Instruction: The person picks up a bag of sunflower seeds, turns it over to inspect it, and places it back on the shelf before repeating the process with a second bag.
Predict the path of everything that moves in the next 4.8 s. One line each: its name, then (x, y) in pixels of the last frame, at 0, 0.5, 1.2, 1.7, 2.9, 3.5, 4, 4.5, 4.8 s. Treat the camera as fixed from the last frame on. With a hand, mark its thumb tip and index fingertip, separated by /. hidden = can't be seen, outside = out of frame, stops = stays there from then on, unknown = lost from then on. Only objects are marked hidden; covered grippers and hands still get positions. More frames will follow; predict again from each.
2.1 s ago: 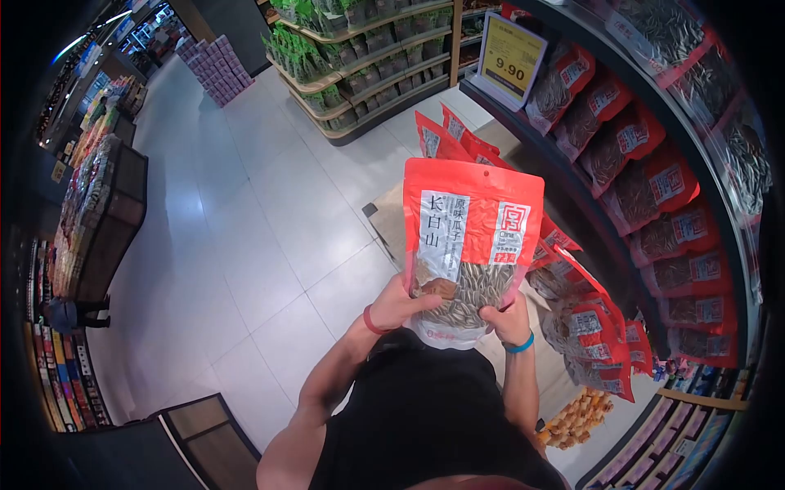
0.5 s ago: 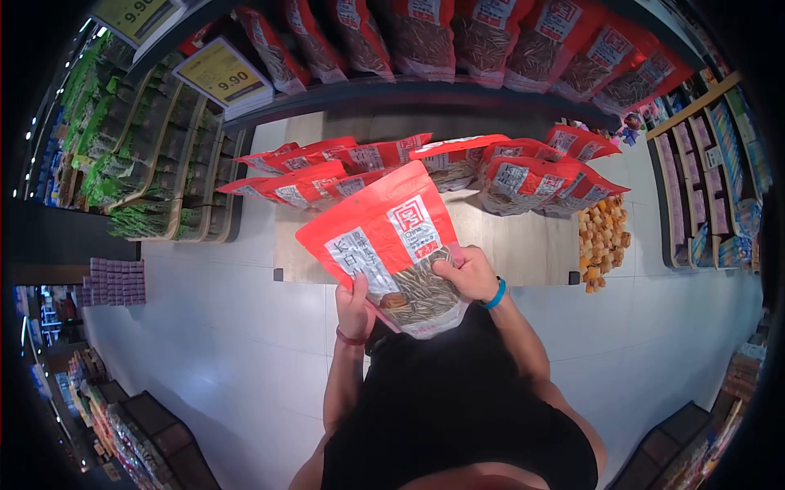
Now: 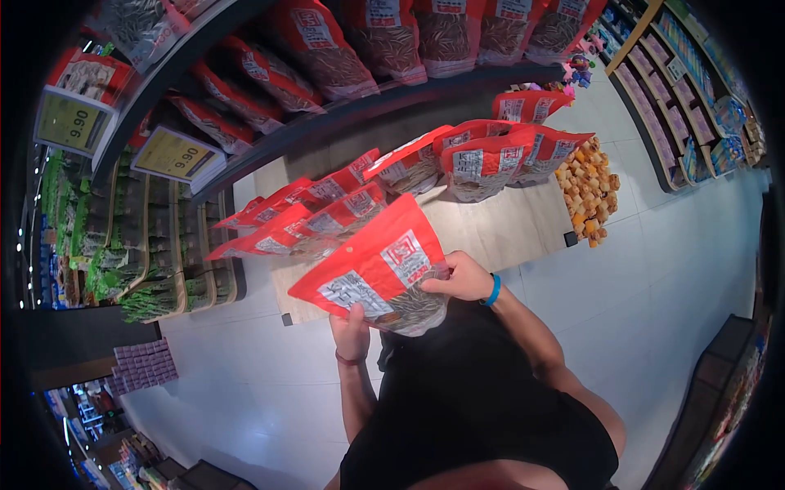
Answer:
red sunflower seed bag: (383, 272) (437, 250) (429, 198) (422, 191) (415, 194) (408, 197) stops
left hand: (355, 301)/(352, 277) (394, 270)/(386, 253) (376, 285)/(382, 280) (373, 289)/(380, 284) (381, 296)/(387, 293) (389, 312)/(391, 311) (329, 342)/(332, 340) (241, 294)/(240, 290) (237, 259)/(230, 251)
right hand: (424, 287)/(418, 275) (457, 260)/(457, 243) (448, 207)/(448, 191) (440, 202)/(441, 189) (441, 211)/(440, 200) (432, 277)/(445, 288) (404, 279)/(418, 288) (401, 267)/(412, 283) (371, 288)/(383, 303)

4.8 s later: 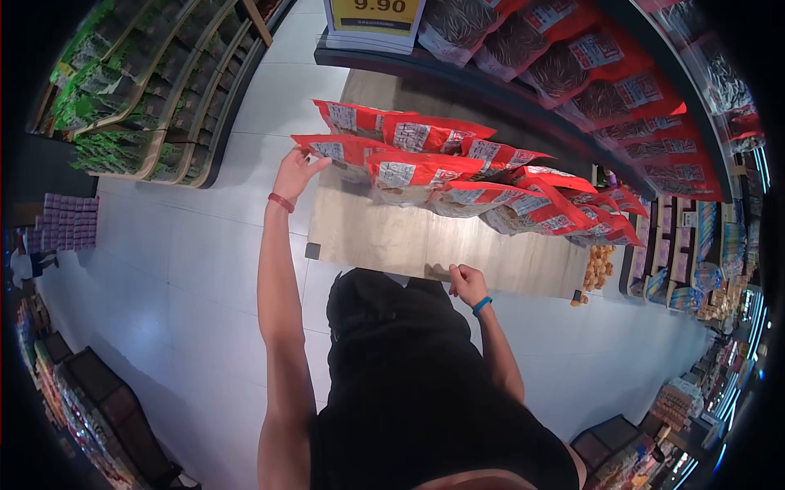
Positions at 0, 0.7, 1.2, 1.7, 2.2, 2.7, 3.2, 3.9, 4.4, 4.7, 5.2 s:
red sunflower seed bag: (334, 154) (330, 185) (328, 175) (328, 183) (327, 196) (330, 196) (331, 196) (332, 194) (329, 195) stops
red sunflower seed bag: (417, 175) (415, 175) (397, 182) (373, 219) (378, 201) (379, 203) (378, 205) (379, 206) (381, 206) (392, 199) (392, 199)
left hand: (322, 158)/(312, 141) (305, 201)/(307, 198) (313, 203)/(312, 202) (308, 203)/(306, 202) (306, 215)/(306, 208) (315, 210)/(314, 204) (321, 211)/(318, 195) (321, 208)/(319, 195) (319, 210)/(318, 202) (311, 222)/(306, 204) (307, 247)/(304, 239)
right hand: (453, 266)/(455, 284) (429, 199)/(436, 186) (420, 179)/(418, 174) (400, 216)/(396, 209) (397, 196)/(393, 190) (396, 197)/(397, 189) (393, 197)/(395, 188) (399, 198)/(400, 188) (401, 203)/(403, 191) (464, 194)/(471, 172) (499, 203)/(492, 189)

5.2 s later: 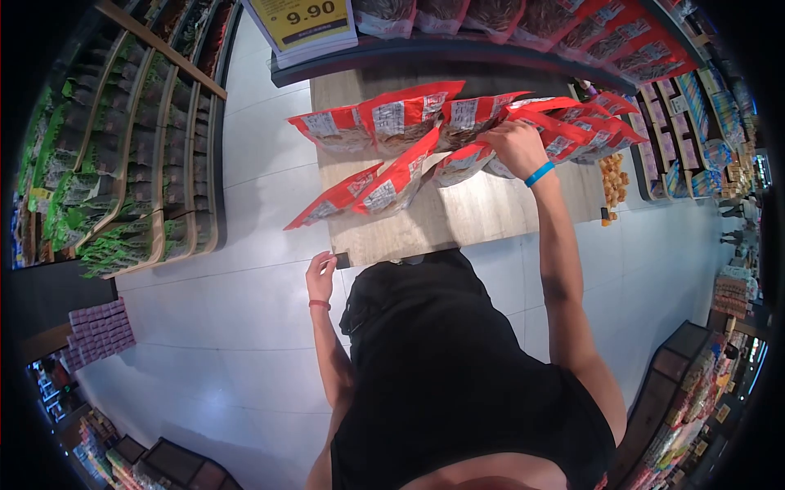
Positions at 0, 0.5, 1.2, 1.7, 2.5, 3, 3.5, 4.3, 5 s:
red sunflower seed bag: (464, 163) (448, 181) (442, 183) (448, 174) stops
red sunflower seed bag: (329, 129) (329, 129) (329, 129) (329, 129) (343, 123) (347, 123) (344, 125) (337, 128) (337, 128)
left hand: (334, 259)/(329, 253) (338, 257)/(334, 252) (338, 258)/(336, 253) (250, 179)/(249, 172) (322, 109)/(320, 110) (332, 118)/(326, 109) (318, 118)/(315, 101) (334, 305)/(336, 301) (377, 306)/(379, 302)
right hand: (494, 145)/(482, 134) (469, 166)/(459, 162) (463, 168)/(455, 162) (447, 118)/(442, 99) (411, 93)/(398, 90) (411, 98)/(404, 91) (422, 99)/(407, 78) (490, 86)/(488, 86) (481, 84)/(477, 85)

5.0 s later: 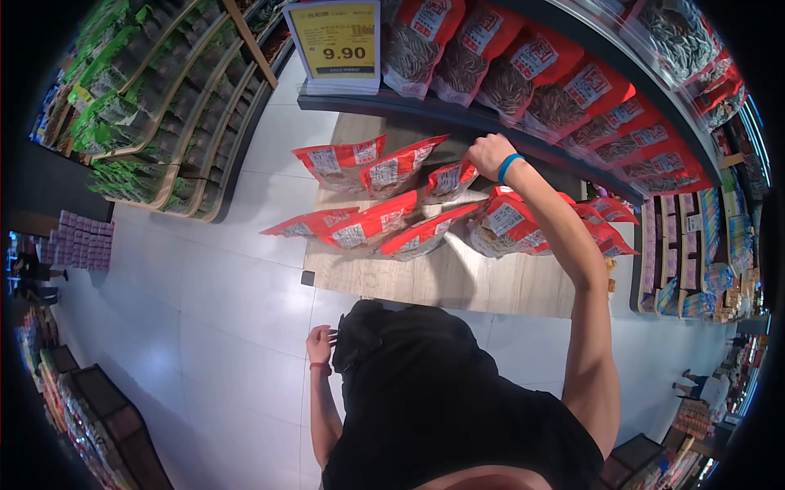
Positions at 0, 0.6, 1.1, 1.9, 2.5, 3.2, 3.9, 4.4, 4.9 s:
red sunflower seed bag: (507, 225) (507, 225) (507, 225) (507, 225) (525, 223) (509, 240) (506, 254) stops
red sunflower seed bag: (532, 198) (532, 198) (532, 198) (532, 198) (532, 198) (532, 198) (525, 211) (525, 214) (517, 213)
left hand: (324, 329)/(328, 326) (329, 326)/(335, 326) (331, 333)/(337, 331) (370, 373)/(374, 376) (368, 318)/(373, 321) (418, 297)/(414, 297) (493, 279)/(479, 252) (482, 294)/(464, 277) (482, 287)/(463, 271)
right hand: (477, 161)/(474, 161) (476, 171)/(467, 160) (491, 179)/(480, 160) (483, 286)/(484, 283) (551, 235)/(558, 219) (533, 239)/(531, 235) (535, 196)/(533, 186) (536, 190)/(534, 190) (527, 192)/(521, 189)

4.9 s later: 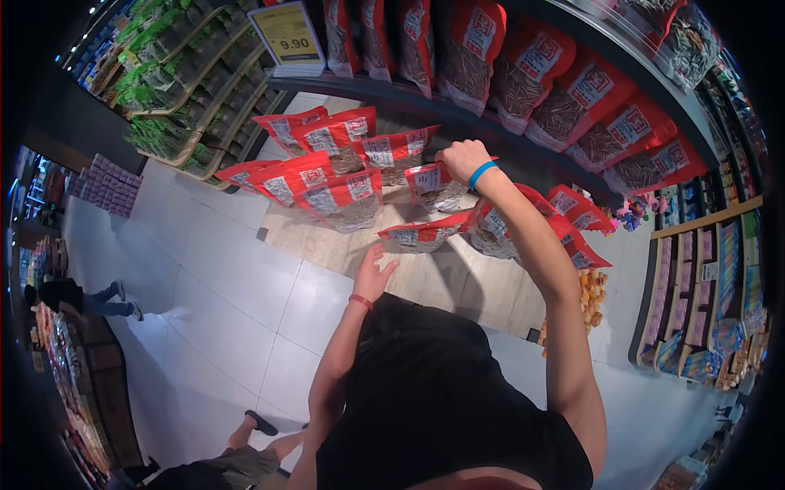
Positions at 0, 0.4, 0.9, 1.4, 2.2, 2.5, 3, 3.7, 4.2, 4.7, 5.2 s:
red sunflower seed bag: (424, 233) (424, 233) (428, 231) (422, 251) (434, 256) (438, 254) (444, 275) (407, 261) (408, 272) stops
red sunflower seed bag: (437, 186) (438, 187) (450, 178) (450, 178) (450, 178) (450, 178) (450, 178) (439, 188) (431, 171) (456, 219) (435, 218)
left hand: (397, 264)/(382, 244) (398, 258)/(383, 241) (403, 248)/(390, 225) (396, 246)/(398, 242) (419, 291)/(421, 278) (382, 241)/(354, 215) (413, 273)/(410, 268) (391, 261)/(385, 248) (402, 232)/(362, 182) (428, 275)/(413, 231) (414, 278)/(403, 248)
right hand: (450, 166)/(445, 162) (450, 176)/(439, 163) (488, 193)/(484, 184) (475, 277)/(482, 258) (457, 290)/(455, 281) (458, 289)/(456, 277) (456, 295)/(456, 274) (459, 169)/(455, 166) (475, 141)/(466, 133) (517, 209)/(529, 194) (606, 159)/(566, 106)

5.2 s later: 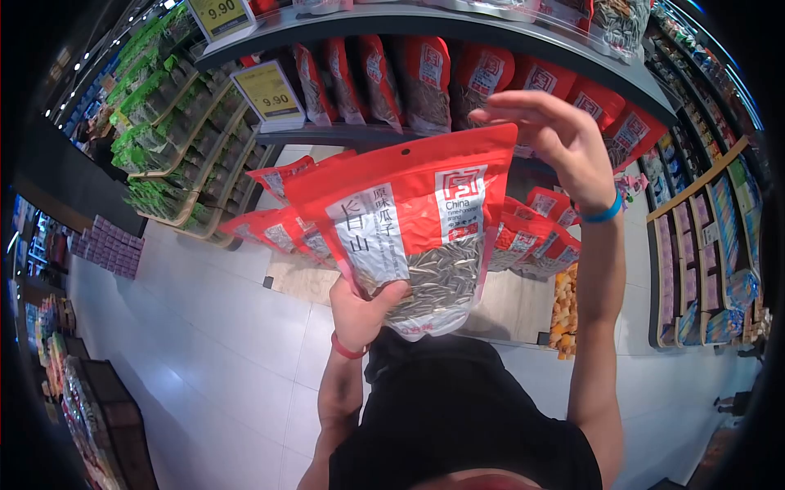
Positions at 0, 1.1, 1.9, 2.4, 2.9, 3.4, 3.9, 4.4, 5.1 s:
red sunflower seed bag: (415, 233) (436, 266) (442, 276) (439, 285) (450, 280) (454, 281) (425, 247) (434, 235) (434, 158)
left hand: (403, 286)/(390, 263) (415, 292)/(408, 269) (393, 275)/(400, 259) (393, 276)/(398, 267) (439, 311)/(432, 282) (444, 303)/(435, 283) (390, 265)/(389, 239) (388, 217)/(383, 206) (419, 125)/(404, 126)
right hand: (527, 139)/(492, 108) (458, 287)/(455, 266) (462, 298)/(458, 264) (456, 304)/(455, 284) (480, 284)/(472, 267) (477, 282)/(471, 271) (479, 305)/(470, 271) (482, 272)/(476, 234) (509, 317)/(502, 322)

